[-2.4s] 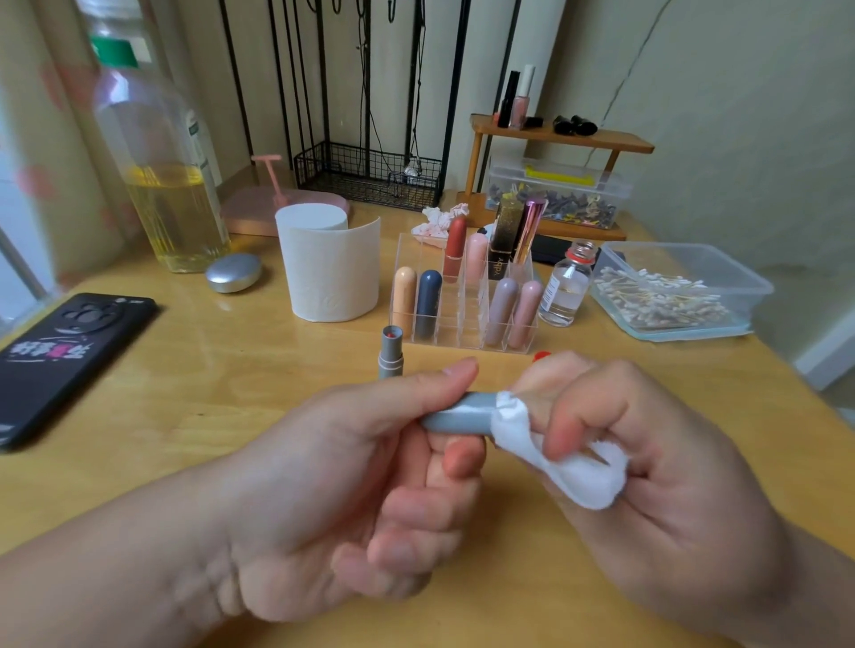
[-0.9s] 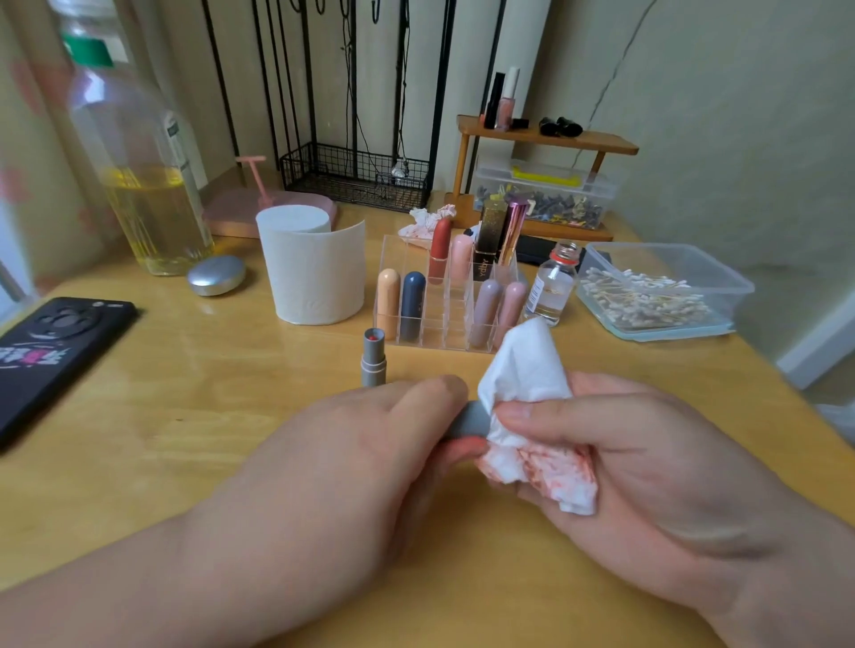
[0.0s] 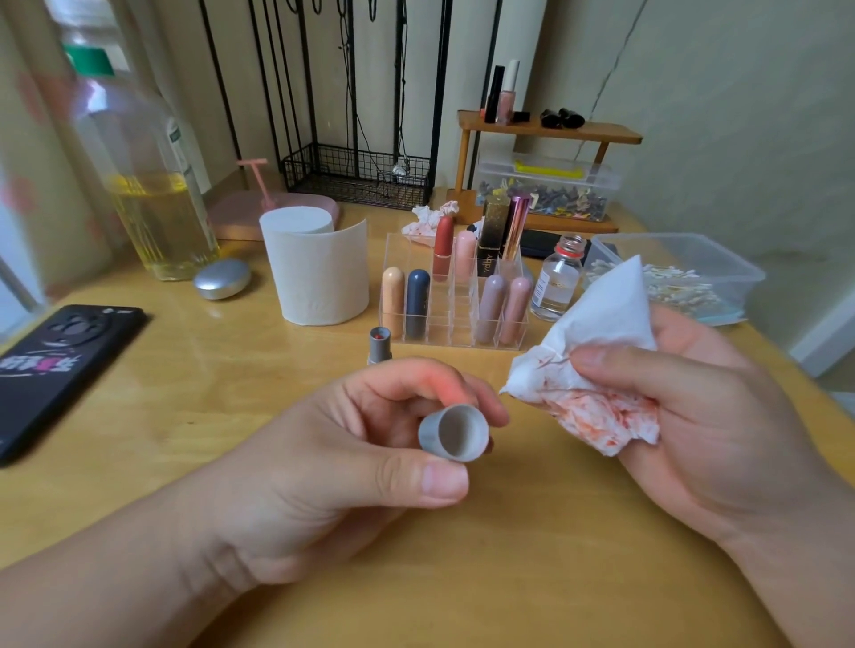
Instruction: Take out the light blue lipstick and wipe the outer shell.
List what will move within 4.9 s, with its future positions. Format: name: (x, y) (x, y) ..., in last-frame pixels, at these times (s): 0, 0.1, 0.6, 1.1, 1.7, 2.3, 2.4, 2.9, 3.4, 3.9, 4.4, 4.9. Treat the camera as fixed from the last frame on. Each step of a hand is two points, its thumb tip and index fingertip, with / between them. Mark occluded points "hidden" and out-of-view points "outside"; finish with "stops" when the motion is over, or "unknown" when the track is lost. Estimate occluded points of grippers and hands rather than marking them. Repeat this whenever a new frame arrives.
light blue lipstick cap: (452, 433) (452, 436) (464, 399) (490, 489) (473, 433) (475, 432) (474, 427) (467, 407) (469, 407) (466, 417) (468, 420) (470, 424)
white tissue with lipstick stains: (592, 361) (590, 361) (519, 462) (518, 531) (484, 498) (486, 485) (487, 487) (485, 467) (473, 482) (487, 483) stops
cotton swab: hidden hidden (556, 362) (556, 362) (568, 362) (565, 357) (564, 358) (593, 324) (556, 394) (544, 429) (537, 414) (533, 418)
left hand: (479, 492)/(476, 418) (482, 492)/(479, 418) (481, 442)/(484, 397) (505, 525)/(514, 480) (494, 459)/(483, 441) (485, 456)/(490, 431) (481, 439)/(489, 427) (463, 421)/(493, 416) (469, 404)/(499, 427) (469, 432)/(494, 424) (473, 435)/(495, 416) (474, 437)/(500, 427)
right hand: (576, 366)/(550, 316) (565, 377)/(548, 320) (513, 468)/(486, 453) (503, 528)/(508, 519) (573, 369)/(581, 379) (566, 344)/(585, 372) (563, 349)/(576, 369) (601, 306)/(605, 339) (557, 401)/(557, 398) (547, 435)/(549, 449) (541, 409)/(555, 439) (537, 421)/(558, 453)

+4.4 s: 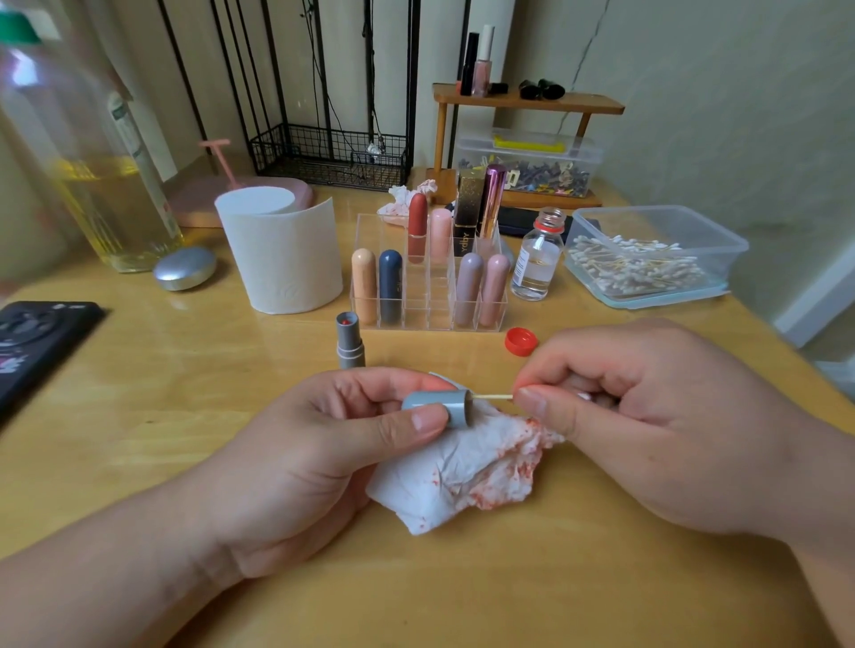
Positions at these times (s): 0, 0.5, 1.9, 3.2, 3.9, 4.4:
light blue lipstick cap: (438, 406) (440, 411) (439, 417) (437, 427) (431, 411) (418, 376)
white tissue with lipstick stains: (457, 465) (458, 470) (449, 480) (467, 479) (466, 464) (491, 407)
cotton swab: (508, 397) (504, 402) (494, 421) (545, 348) (549, 356) (549, 356)
left hand: (442, 422)/(468, 401) (444, 424)/(473, 413) (445, 436)/(469, 414) (445, 455)/(462, 423) (425, 425)/(457, 406) (429, 390)/(444, 365)
right hand: (514, 392)/(529, 423) (512, 404)/(533, 437) (499, 421)/(509, 451) (540, 357)/(557, 371) (527, 318)/(558, 339) (485, 426)/(440, 406)

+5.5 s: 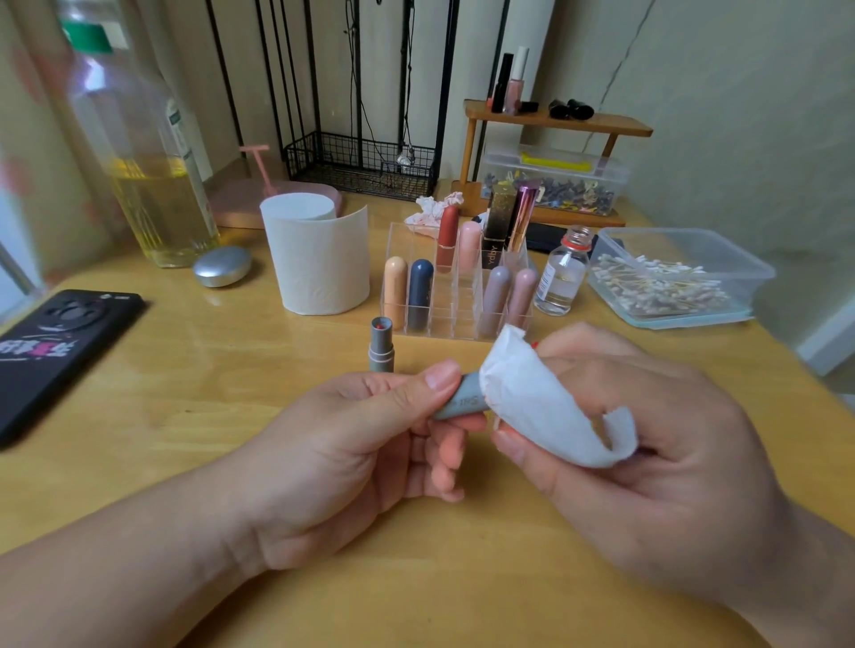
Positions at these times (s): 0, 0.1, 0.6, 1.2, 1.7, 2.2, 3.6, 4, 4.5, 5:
light blue lipstick cap: (462, 395) (462, 399) (479, 413) (467, 407) (454, 411) (462, 441) (467, 431) (443, 439) (440, 467) (440, 480)
white tissue with lipstick stains: (545, 405) (523, 421) (574, 400) (537, 429) (547, 439) (550, 432) (582, 371) (582, 367) (568, 374) (577, 367)
left hand: (458, 370)/(493, 427) (460, 378)/(482, 434) (483, 447)/(485, 401) (477, 384)/(445, 459) (468, 371)/(474, 496) (495, 455)/(463, 479) (493, 465)/(486, 423) (482, 461)/(471, 436) (477, 482)/(461, 440) (340, 326)/(342, 291)
right hand: (507, 422)/(526, 434) (510, 439)/(524, 444) (517, 417)/(565, 412) (523, 447)/(566, 436) (528, 440)/(559, 442) (537, 458)/(553, 403) (569, 368)/(582, 351) (564, 370)/(536, 342) (552, 376)/(522, 344) (570, 367)/(538, 324)

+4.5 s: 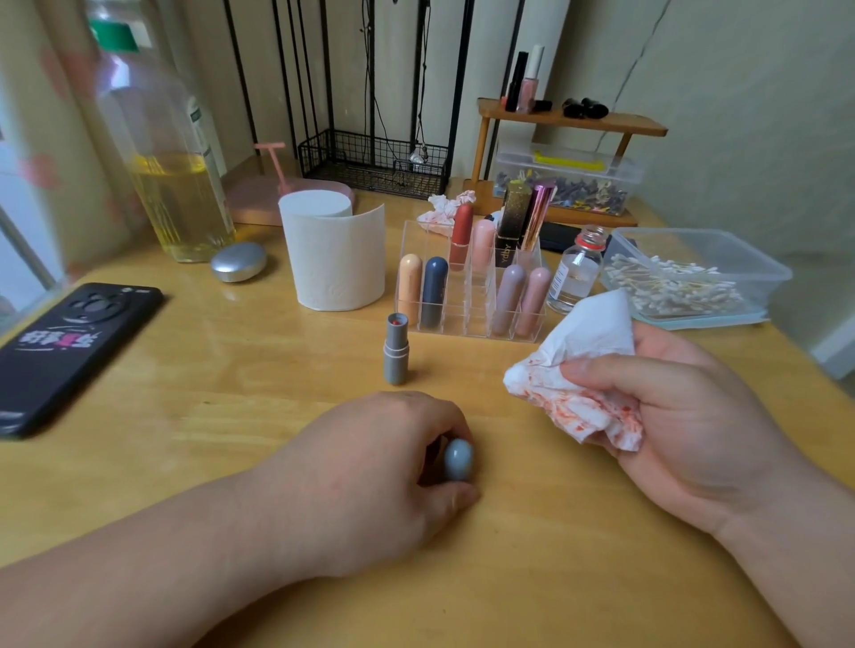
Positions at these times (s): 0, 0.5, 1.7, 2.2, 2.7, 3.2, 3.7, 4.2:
light blue lipstick body: (395, 350) (395, 350) (515, 354) (541, 390) (589, 419) (574, 394) (548, 403) (553, 409)
white tissue with lipstick stains: (584, 371) (593, 364) (593, 412) (599, 444) (670, 463) (630, 454) (616, 452) (620, 464)
left hand: (492, 477)/(476, 435) (358, 321)/(360, 287) (514, 359)/(519, 437) (578, 491)/(529, 438) (560, 429)/(592, 489) (554, 470)/(499, 431) (568, 473)/(513, 424) (592, 511)/(534, 459)
right hand: (568, 373)/(538, 342) (586, 365)/(553, 322) (570, 374)/(517, 331) (576, 421)/(528, 383) (600, 418)/(545, 382) (615, 415)/(537, 386) (561, 423)/(526, 384) (559, 434)/(518, 400)

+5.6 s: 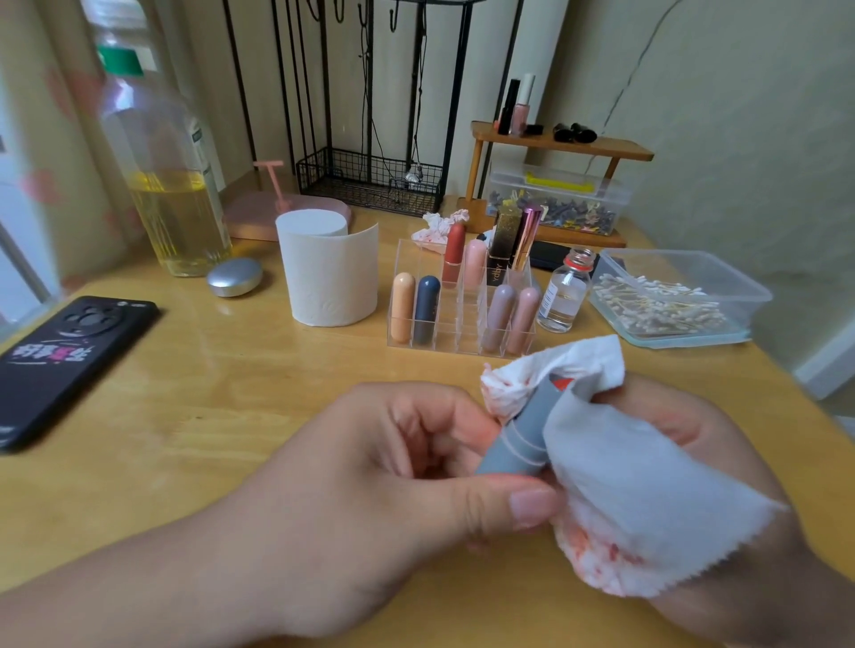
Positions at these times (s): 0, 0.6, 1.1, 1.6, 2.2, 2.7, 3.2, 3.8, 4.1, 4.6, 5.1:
light blue lipstick body: hidden hidden hidden (551, 481) (544, 440) hidden hidden hidden hidden (533, 440) (533, 449)
white tissue with lipstick stains: hidden hidden hidden (632, 519) (622, 497) hidden hidden hidden hidden (562, 501) (560, 502)

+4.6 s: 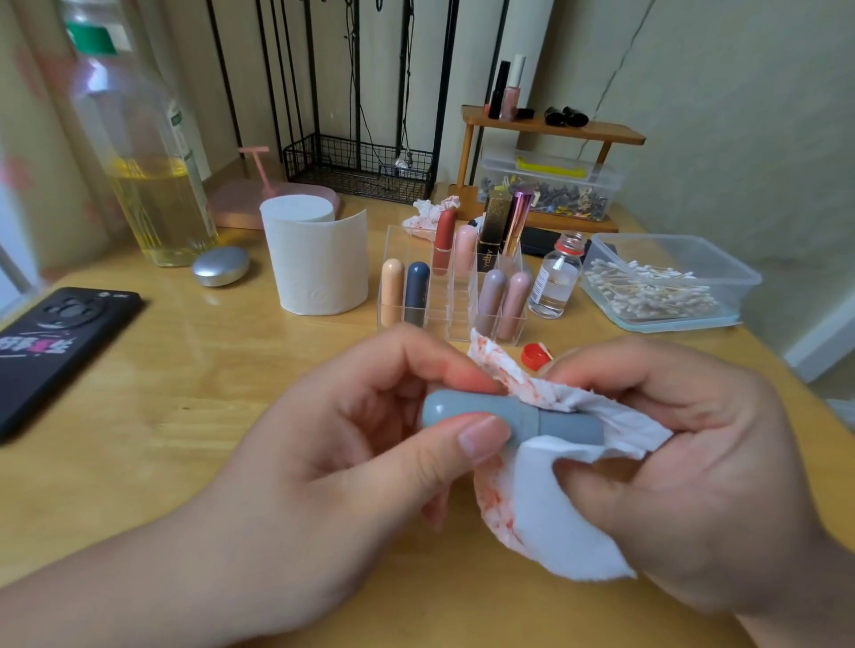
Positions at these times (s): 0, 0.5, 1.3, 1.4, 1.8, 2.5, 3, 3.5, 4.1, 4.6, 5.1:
light blue lipstick cap: hidden hidden (444, 467) (444, 467) (444, 467) (548, 370) (542, 371) (519, 388) (499, 366) (494, 313) (473, 251)
light blue lipstick body: (518, 421) (519, 430) (432, 304) (434, 295) (461, 335) (437, 344) (451, 365) (451, 408) (447, 399) (472, 359) (468, 290)
white tissue with lipstick stains: (548, 481) (546, 482) (633, 393) (584, 397) (464, 418) (434, 416) (452, 422) (457, 429) (451, 434) (415, 414) (414, 395)
left hand: (497, 436)/(494, 409) (502, 415)/(497, 439) (396, 283)/(433, 374) (393, 280)/(447, 345) (422, 318)/(471, 349) (414, 346)/(431, 353) (435, 374)/(454, 365) (486, 433)/(475, 405) (482, 412)/(460, 396) (406, 381)/(412, 351) (398, 376)/(414, 321)
right hand: (516, 486)/(543, 422) (517, 463)/(525, 411) (667, 373)/(642, 318) (670, 405)/(608, 353) (480, 430)/(490, 370) (524, 387)/(534, 374) (539, 398)/(517, 363) (501, 400)/(494, 392) (489, 391)/(507, 344) (495, 332)/(495, 277) (480, 260)/(465, 232)

